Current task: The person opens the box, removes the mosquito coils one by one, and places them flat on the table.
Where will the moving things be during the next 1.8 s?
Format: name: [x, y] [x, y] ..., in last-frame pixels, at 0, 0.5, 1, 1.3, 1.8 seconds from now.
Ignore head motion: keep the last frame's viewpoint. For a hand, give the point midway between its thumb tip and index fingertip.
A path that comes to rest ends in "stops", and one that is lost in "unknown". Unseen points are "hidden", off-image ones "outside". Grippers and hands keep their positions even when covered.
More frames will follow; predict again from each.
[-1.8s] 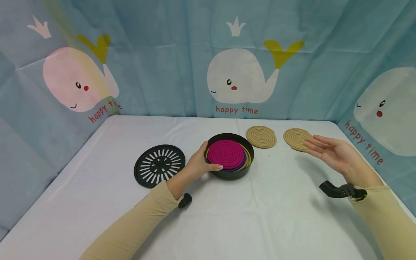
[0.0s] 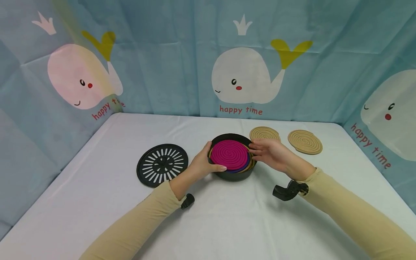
right hand: [250, 140] [248, 139] [248, 139] [246, 138] [233, 145]

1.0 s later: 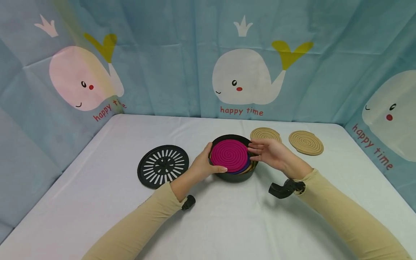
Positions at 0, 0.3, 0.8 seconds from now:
right hand: [249, 140] [246, 139] [234, 146]

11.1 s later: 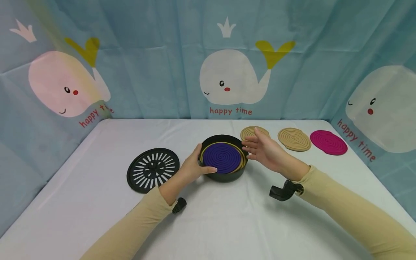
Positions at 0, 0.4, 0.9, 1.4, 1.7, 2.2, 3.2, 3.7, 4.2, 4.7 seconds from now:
purple mosquito coil: [222, 158] [222, 158] [222, 158] [219, 158] [219, 158] [219, 155] [221, 154] [228, 152] [240, 150] [251, 152]
right hand: [247, 133] [241, 134] [237, 135] [233, 136] [233, 136] [234, 137] [224, 151] [234, 148] [245, 146] [257, 148]

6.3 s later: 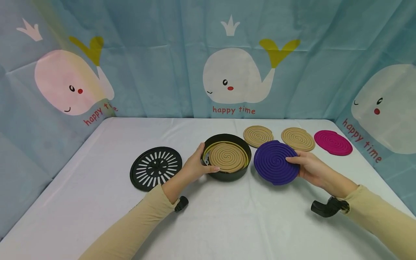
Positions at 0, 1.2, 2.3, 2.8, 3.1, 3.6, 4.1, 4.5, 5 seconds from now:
purple mosquito coil: [276, 162] [274, 173] [272, 178] stops
right hand: [282, 157] [276, 165] [292, 161] [298, 154] [292, 146] [269, 140] [246, 139] [238, 139] [235, 139]

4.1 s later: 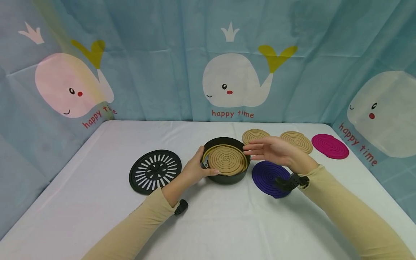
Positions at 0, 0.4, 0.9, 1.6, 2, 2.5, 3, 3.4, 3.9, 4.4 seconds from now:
right hand: [245, 142] [237, 142] [234, 142] [232, 142] [231, 141] [230, 142] [233, 141] [229, 145] [226, 150] [226, 152]

